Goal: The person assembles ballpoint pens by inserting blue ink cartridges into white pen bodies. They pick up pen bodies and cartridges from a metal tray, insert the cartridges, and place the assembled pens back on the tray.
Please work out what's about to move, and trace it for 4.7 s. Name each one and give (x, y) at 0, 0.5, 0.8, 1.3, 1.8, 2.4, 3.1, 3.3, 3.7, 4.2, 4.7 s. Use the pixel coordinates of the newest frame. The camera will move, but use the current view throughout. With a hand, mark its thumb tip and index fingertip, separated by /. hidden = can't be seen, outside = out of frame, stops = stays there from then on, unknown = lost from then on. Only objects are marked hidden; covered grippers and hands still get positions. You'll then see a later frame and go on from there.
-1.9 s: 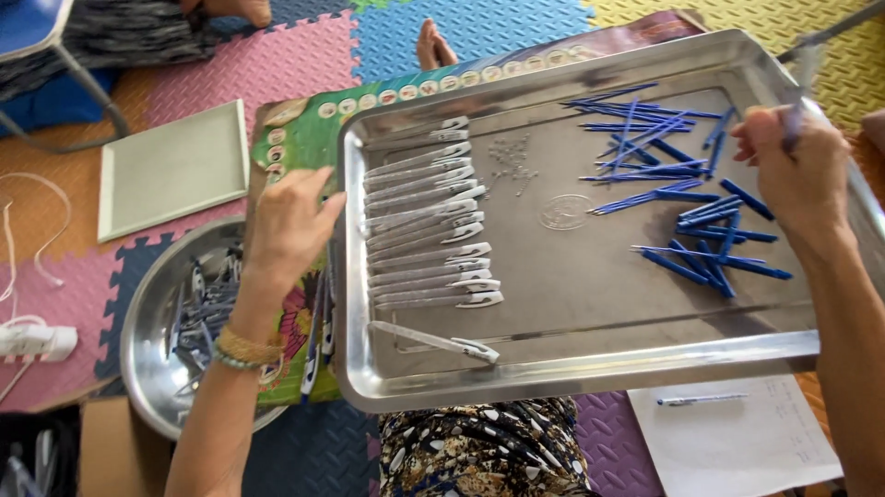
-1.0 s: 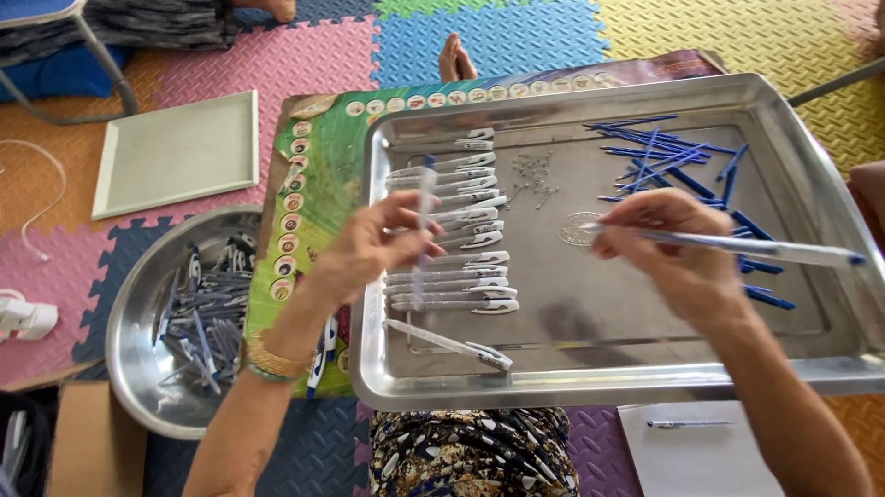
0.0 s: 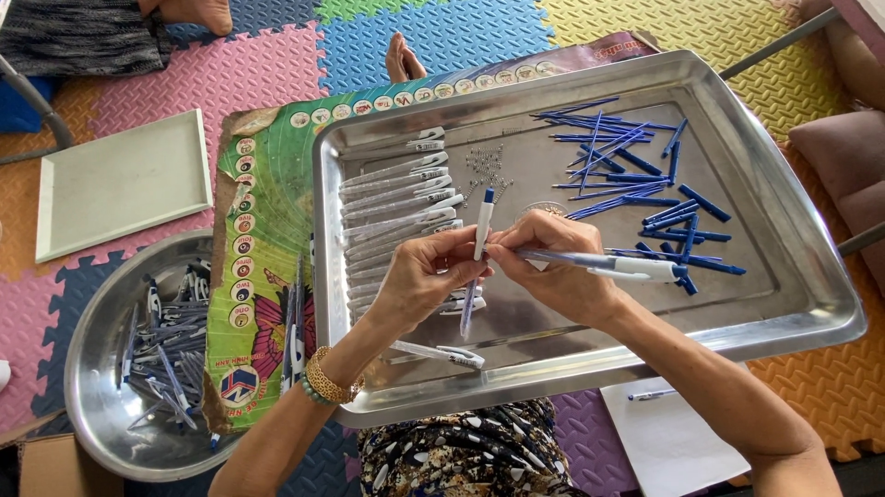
white and blue ballpoint pen: (595, 262) (606, 241) (591, 180) (641, 151) (619, 146) (646, 197) (657, 213) (692, 235) (668, 257) (630, 287) (641, 282)
white ballpoint pen: (476, 262) (476, 272) (491, 274) (479, 220) (475, 183) (431, 305) (423, 337) (426, 333) (418, 339) stops
blue ink cartridge: hidden hidden hidden hidden (554, 202) (581, 213) (592, 209) hidden hidden hidden hidden
left hand: (487, 269)/(489, 226) (486, 275)/(494, 236) (495, 286)/(509, 248) (485, 226)/(509, 215) (498, 193)/(509, 196) (435, 303)/(447, 291) (427, 357)/(430, 331) (423, 346)/(422, 320) (316, 310)/(300, 282) (298, 316)/(290, 303) (286, 302)/(275, 285)
right hand: (498, 249)/(503, 244) (530, 208)/(524, 197) (552, 175)/(546, 191) (616, 166)/(599, 160) (568, 197)/(556, 205) (631, 207)/(627, 210) (655, 221)/(641, 205) (700, 241)/(679, 220) (670, 265)/(641, 233) (607, 284)/(587, 265) (604, 273)/(587, 265)

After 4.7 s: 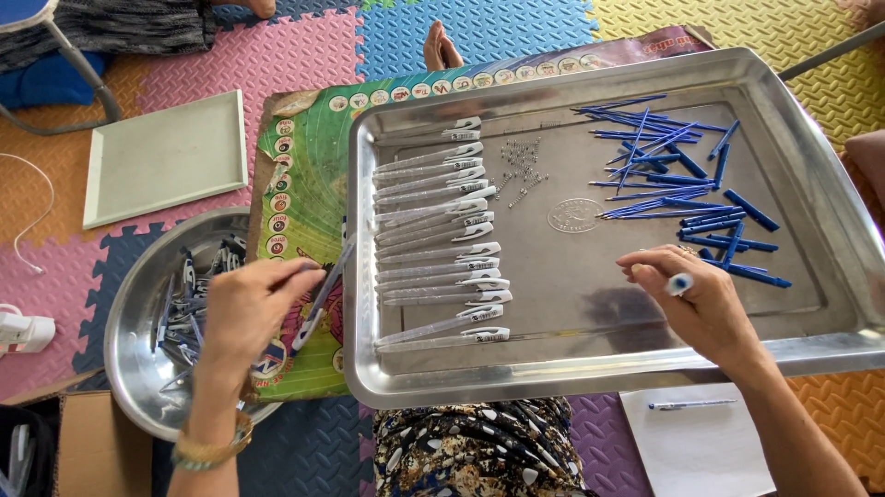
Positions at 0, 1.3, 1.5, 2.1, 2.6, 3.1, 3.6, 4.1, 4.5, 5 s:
white and blue ballpoint pen: (679, 284) (650, 259) (649, 257) (571, 372) (636, 208) (638, 122) (665, 111) (633, 141) (648, 147) (631, 186)
white ballpoint pen: hidden (508, 279) (510, 280) (510, 276) (518, 282) (541, 226) (521, 202) (540, 185) (516, 172) (477, 185)
blue ink cartridge: hidden hidden hidden hidden hidden hidden hidden hidden (619, 204) (641, 210)
left hand: (318, 279)/(308, 263) (523, 289)/(528, 250) (527, 289)/(530, 251) (533, 277)/(530, 245) (536, 282)/(550, 252) (537, 243)/(549, 217) (531, 205)/(553, 198) (595, 187)/(581, 196) (555, 178)/(564, 185) (473, 189)/(491, 186)
right hand: (641, 273)/(622, 264) (549, 270)/(548, 267) (543, 266)/(547, 257) (524, 286)/(522, 284) (583, 217)/(565, 225) (611, 162)/(605, 199) (643, 149)/(624, 163) (622, 184)/(592, 192) (634, 192)/(613, 199) (679, 198)/(668, 189)

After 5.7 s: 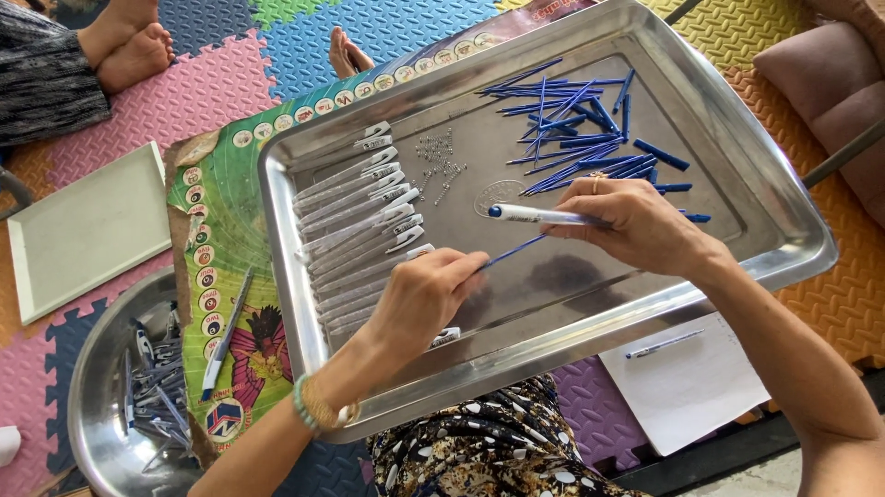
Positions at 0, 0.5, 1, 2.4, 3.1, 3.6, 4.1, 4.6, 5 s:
white and blue ballpoint pen: (550, 217) (673, 153) (707, 165) (562, 210) (561, 267) (599, 209) (622, 75) (640, 112) (623, 45)
white ballpoint pen: (408, 293) (394, 330) (394, 330) hidden hidden hidden hidden hidden hidden
white ballpoint pen: (228, 334) (228, 334) (232, 320) (440, 299) (442, 297) (446, 295) (467, 332) (440, 282) (407, 198)
blue ink cartridge: hidden hidden hidden hidden hidden hidden (516, 231) (510, 191) (522, 136)
left hand: (478, 279)/(482, 260) (377, 220)/(374, 188) (264, 316)/(232, 283) (454, 308)/(456, 273) (463, 307)/(455, 266) (461, 302)/(465, 263) (476, 334)/(484, 261) (456, 276)/(469, 223) (404, 205)/(424, 189)
right hand: (564, 225)/(549, 224) (674, 174)/(674, 171) (686, 176)/(649, 198) (479, 272)/(489, 263) (461, 286)/(471, 278) (489, 241)/(486, 238) (572, 141)/(559, 167) (590, 162)/(569, 172) (577, 93)/(558, 108)

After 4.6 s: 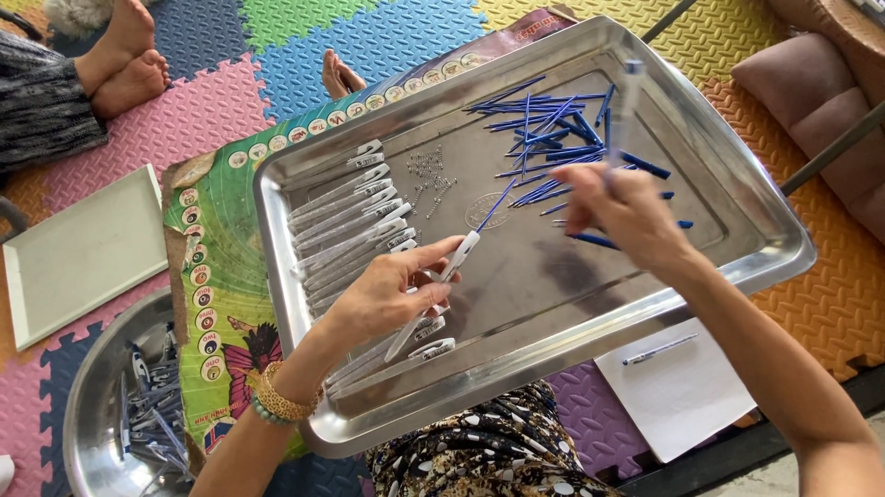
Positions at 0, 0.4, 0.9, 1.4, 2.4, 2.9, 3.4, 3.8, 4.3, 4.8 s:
white and blue ballpoint pen: (618, 127) (599, 65) (556, 89) (590, 69) (535, 94) (539, 95) (572, 142) (493, 219) (483, 233) (504, 257)
white ballpoint pen: (433, 294) (399, 214) (441, 182) (421, 177) (395, 327) (391, 335) (391, 335) (391, 335) hidden hidden
white ballpoint pen: hidden hidden hidden hidden hidden hidden (242, 305) (346, 283) (386, 279) (399, 277)
blue ink cartridge: (498, 204) (508, 151) (495, 170) (530, 170) hidden hidden hidden hidden hidden hidden
left hand: (448, 288)/(460, 236) (397, 220)/(416, 205) (446, 198)/(456, 174) (429, 190)/(432, 167) (410, 385)/(385, 318) (287, 359)/(272, 307) (245, 318)/(232, 282) (350, 295)/(357, 263) (396, 289)/(395, 246) (406, 282)/(408, 244)
right hand: (573, 175)/(554, 184) (558, 110)/(541, 124) (532, 137)/(515, 145) (573, 100)/(570, 113) (540, 136)/(524, 162) (546, 132)/(534, 172) (535, 166)/(532, 190) (407, 270)/(411, 251) (398, 267)/(405, 255) (427, 248)/(434, 253)

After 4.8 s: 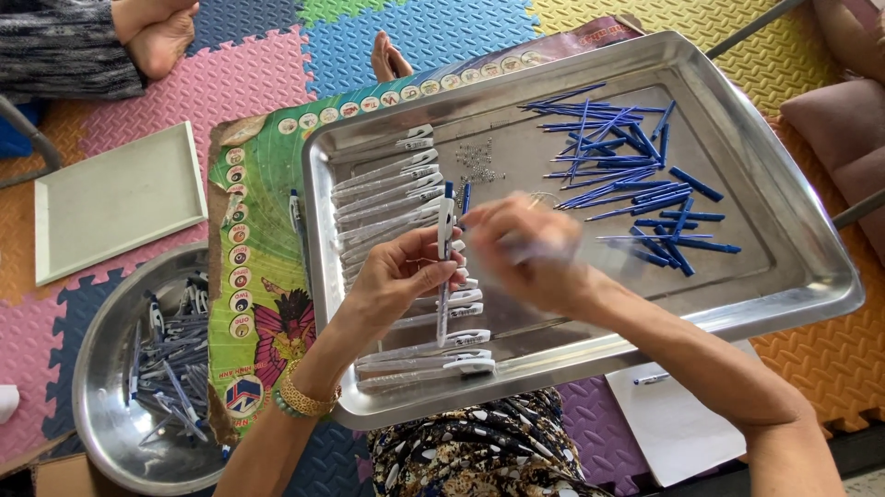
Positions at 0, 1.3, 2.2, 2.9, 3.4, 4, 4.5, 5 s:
white and blue ballpoint pen: (560, 254) (591, 136) (614, 126) (654, 102) (667, 105) (557, 194) (539, 206) (536, 193)
white ballpoint pen: (444, 262) (485, 261) (441, 192) (415, 336) (415, 336) (415, 336) (415, 336) hidden
white ballpoint pen: (297, 228) (297, 228) (297, 228) (297, 228) (278, 238) (395, 254) (432, 254) (440, 260)
blue ink cartridge: hidden (542, 203) (564, 172) hidden hidden hidden hidden hidden
left hand: (454, 267)/(458, 230) (495, 263)/(511, 229) (448, 210)/(466, 209) (335, 290)/(331, 261) (279, 269)/(278, 256) (404, 259)/(411, 230) (439, 264)/(444, 222) (446, 262)/(449, 229)
right hand: (483, 235)/(488, 241) (568, 169)/(560, 181) (590, 139)/(581, 150) (633, 128)/(633, 114) (634, 128)/(616, 154) (472, 233)/(470, 218) (456, 238)/(457, 222) (459, 235)/(461, 229)

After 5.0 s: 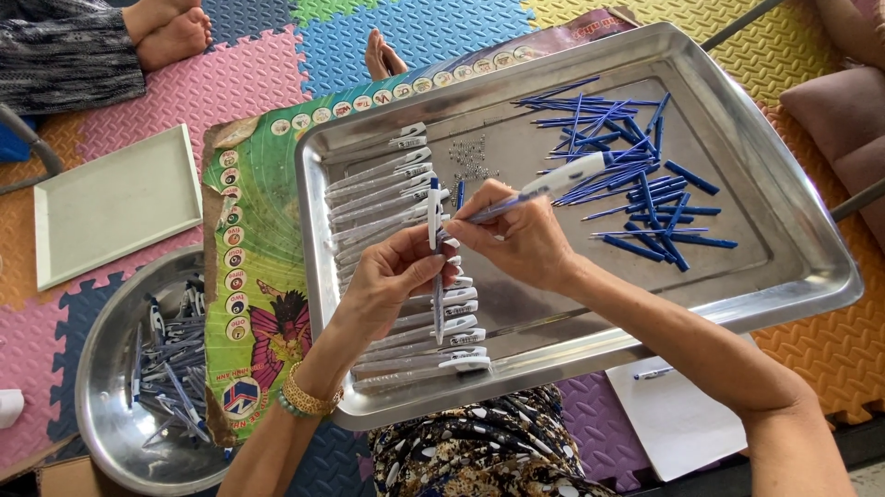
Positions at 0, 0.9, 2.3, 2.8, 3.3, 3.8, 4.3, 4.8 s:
white and blue ballpoint pen: (532, 191) (521, 162) (614, 120) (602, 128) (576, 162) (622, 109) (594, 128) (581, 139)
white ballpoint pen: (436, 260) (447, 257) (459, 184) (419, 255) hidden hidden hidden hidden
blue ink cartridge: hidden hidden (538, 179) (545, 169) (517, 212) hidden hidden hidden
left hand: (443, 261)/(446, 228) (447, 266)/(457, 231) (432, 186)/(452, 192) (384, 268)/(397, 262) (454, 267)/(453, 241) (472, 207)/(468, 186) (326, 223)/(292, 193) (323, 239)/(270, 209)
right hand: (455, 234)/(457, 228) (489, 192)/(480, 192) (568, 172)/(562, 182) (589, 150)/(597, 153) (560, 182)/(563, 190) (614, 134)/(616, 129) (599, 143)/(596, 118) (595, 150)/(592, 123)

